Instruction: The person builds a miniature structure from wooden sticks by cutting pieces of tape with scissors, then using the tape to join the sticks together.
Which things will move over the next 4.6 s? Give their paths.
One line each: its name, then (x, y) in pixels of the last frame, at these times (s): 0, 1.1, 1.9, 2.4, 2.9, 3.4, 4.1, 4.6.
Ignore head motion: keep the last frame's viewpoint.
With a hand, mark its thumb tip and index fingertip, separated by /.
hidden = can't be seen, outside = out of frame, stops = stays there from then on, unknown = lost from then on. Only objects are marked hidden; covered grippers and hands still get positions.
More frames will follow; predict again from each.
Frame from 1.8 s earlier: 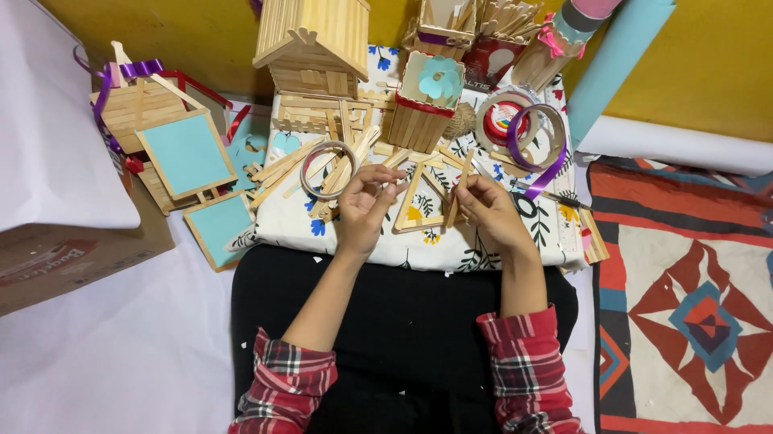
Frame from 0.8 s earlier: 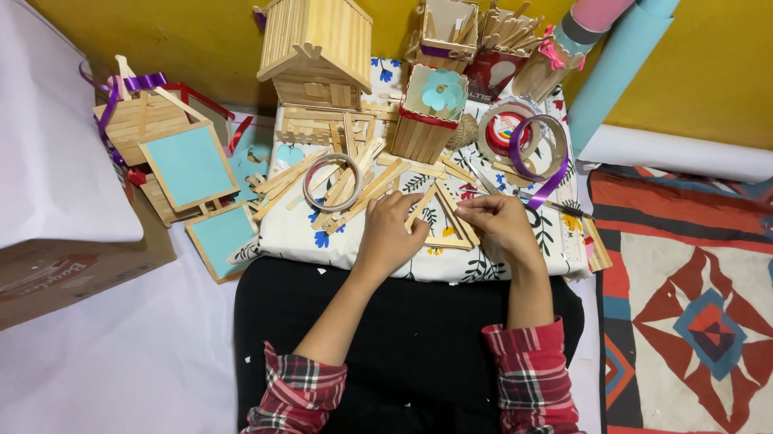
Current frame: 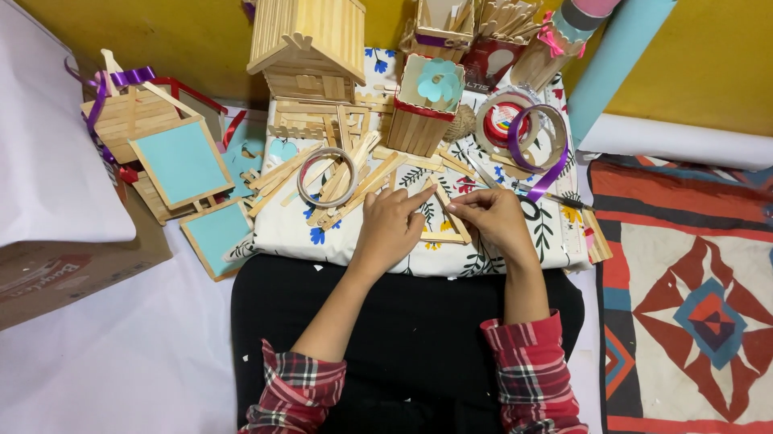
triangular wooden stick frame: (435, 218) (435, 218) (432, 216) (431, 216) (434, 220) (451, 190) (473, 178) (466, 187)
flat wooden craft stick: (449, 209) (445, 206) (441, 200) (443, 198) (451, 202) (468, 185) (480, 166) (469, 173)
left hand: (414, 214)/(435, 190) (414, 214)/(422, 186) (414, 212)/(422, 182) (413, 213)/(418, 187) (408, 203)/(412, 177) (417, 196)/(419, 196) (422, 192)/(419, 199) (426, 205)/(419, 182)
right hand: (451, 213)/(456, 204) (462, 239)/(460, 223) (433, 197)/(440, 189) (427, 195)/(431, 173) (456, 216)/(459, 206) (451, 208)/(454, 191) (477, 190)/(476, 176) (467, 201)/(473, 181)

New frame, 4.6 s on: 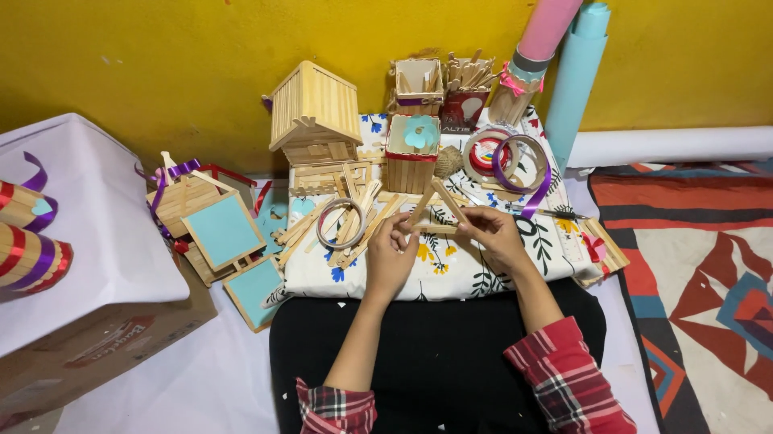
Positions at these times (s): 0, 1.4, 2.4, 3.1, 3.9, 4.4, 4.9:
triangular wooden stick frame: (436, 212) (425, 238) stops
flat wooden craft stick: (451, 204) (443, 228) stops
flat wooden craft stick: hidden (359, 215) (356, 210) (330, 213) (360, 207) (415, 222) (421, 220)
thin white tape roll: (341, 224) (311, 228) (304, 230) stops
left hand: (416, 236)/(408, 217) (357, 239)/(340, 224) (341, 228)/(339, 226) (314, 230)/(317, 228) (340, 233)/(342, 223) (394, 235)/(387, 234) (390, 230)/(391, 227)
right hand: (456, 229)/(459, 211) (462, 222)/(457, 216) (378, 207)/(388, 209) (368, 212)/(367, 215) (396, 173)/(372, 189) (443, 215)/(447, 215) (464, 210)/(463, 208)

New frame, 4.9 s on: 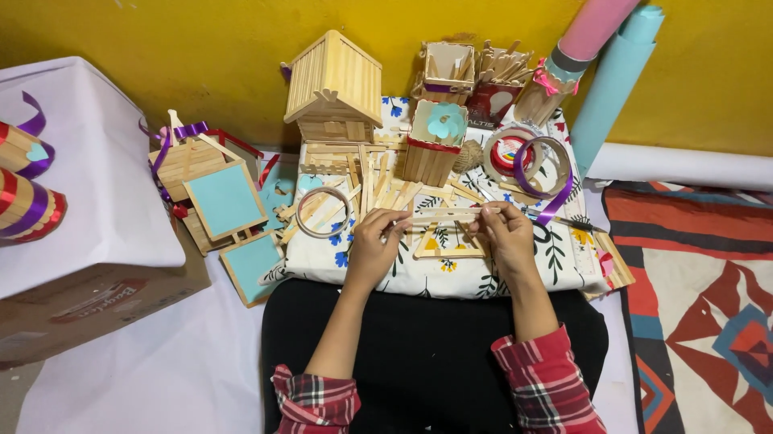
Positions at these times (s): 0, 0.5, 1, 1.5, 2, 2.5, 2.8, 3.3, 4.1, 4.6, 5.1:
flat wooden craft stick: (442, 215) (436, 222) (430, 222) (435, 230) (433, 232) (439, 228) (444, 224) (453, 218) stops
thin white tape roll: (322, 212) (322, 212) (322, 212) (322, 212) (314, 220) (400, 235) (403, 240) (408, 243) (406, 242) (409, 248) (412, 247)
black-handled scissors: (501, 210) (501, 210) (501, 210) (501, 210) (501, 210) (501, 210) (501, 210) (520, 226) (525, 222) (478, 264) (482, 264)
left hand: (410, 222)/(411, 218) (400, 219)/(409, 216) (396, 216)/(400, 199) (389, 224)/(393, 221) (328, 245)/(328, 239) (414, 269)/(407, 264) (426, 267)/(419, 250) (419, 265)/(415, 239) (415, 256)/(410, 237) (418, 262)/(415, 241) (421, 264)/(416, 244)
right hand: (486, 209)/(485, 206) (484, 216)/(479, 210) (459, 229)/(460, 226) (471, 227)/(470, 224) (460, 225)/(458, 222) (417, 250)/(415, 227) (423, 250)/(420, 241) (535, 242)/(537, 237) (528, 263)/(543, 222) (503, 287)/(494, 261) (509, 285)/(502, 265)

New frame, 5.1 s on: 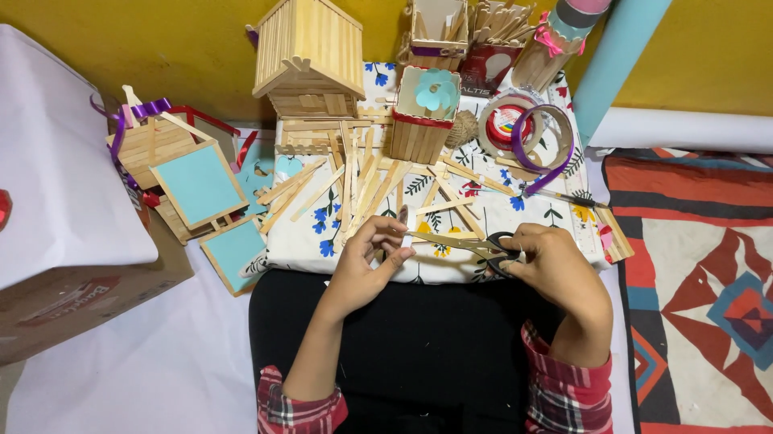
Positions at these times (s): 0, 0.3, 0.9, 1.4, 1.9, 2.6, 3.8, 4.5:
flat wooden craft stick: (443, 206) (443, 206) (443, 206) (435, 210) (426, 208) (413, 208) (401, 222) (411, 223)
thin white tape roll: (401, 233) (402, 233) (409, 234) (349, 200) (303, 201) stops
black-handled scissors: (477, 246) (521, 197) stops
left hand: (411, 251)/(405, 229) (411, 250)/(402, 224) (419, 255)/(415, 228) (367, 228)/(366, 200) (375, 210)/(370, 199) (402, 205)/(400, 202) (410, 218)/(418, 213) (404, 217)/(407, 213)
right hand: (505, 268)/(498, 246) (536, 226)/(547, 221) (421, 237)/(421, 227) (472, 200)/(478, 193) (460, 206)/(476, 180) (445, 212)/(462, 179) (418, 212)/(423, 215) (424, 209)/(446, 206)

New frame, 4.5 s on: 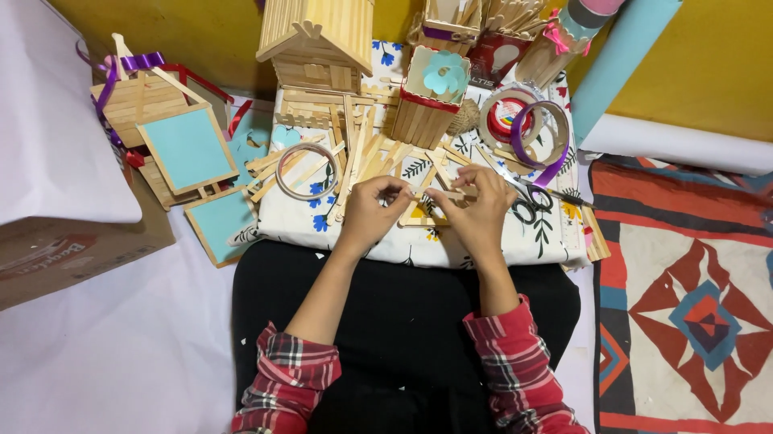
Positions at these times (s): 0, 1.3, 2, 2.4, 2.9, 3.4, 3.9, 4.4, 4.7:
flat wooden craft stick: (423, 198) (418, 201) (413, 203) (412, 204) (414, 205) (413, 205) (414, 205) (406, 217) (404, 219)
left hand: (409, 195)/(411, 191) (417, 209)/(418, 201) (416, 207)/(420, 204) (414, 206)/(419, 209) stops
right hand: (429, 188)/(451, 188) (426, 199)/(426, 197) stops

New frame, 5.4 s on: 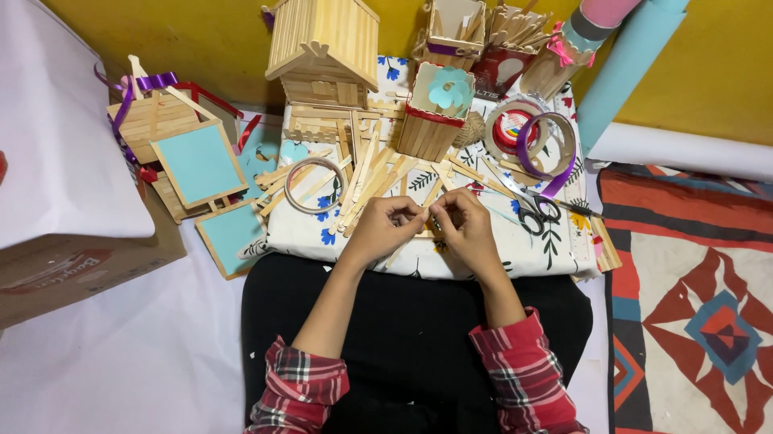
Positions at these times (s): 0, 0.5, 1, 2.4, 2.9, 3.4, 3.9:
flat wooden craft stick: (406, 239) (402, 216) (415, 216) (438, 231) stops
left hand: (422, 221)/(424, 219) (404, 197)/(404, 196) (407, 199)/(405, 200) (406, 231)/(407, 230) (401, 229)/(410, 218) (413, 237)/(412, 225) (410, 233)/(411, 225)
right hand: (432, 210)/(434, 211) (513, 201)/(534, 156) (428, 232)/(423, 219) (473, 233)/(471, 229) stops

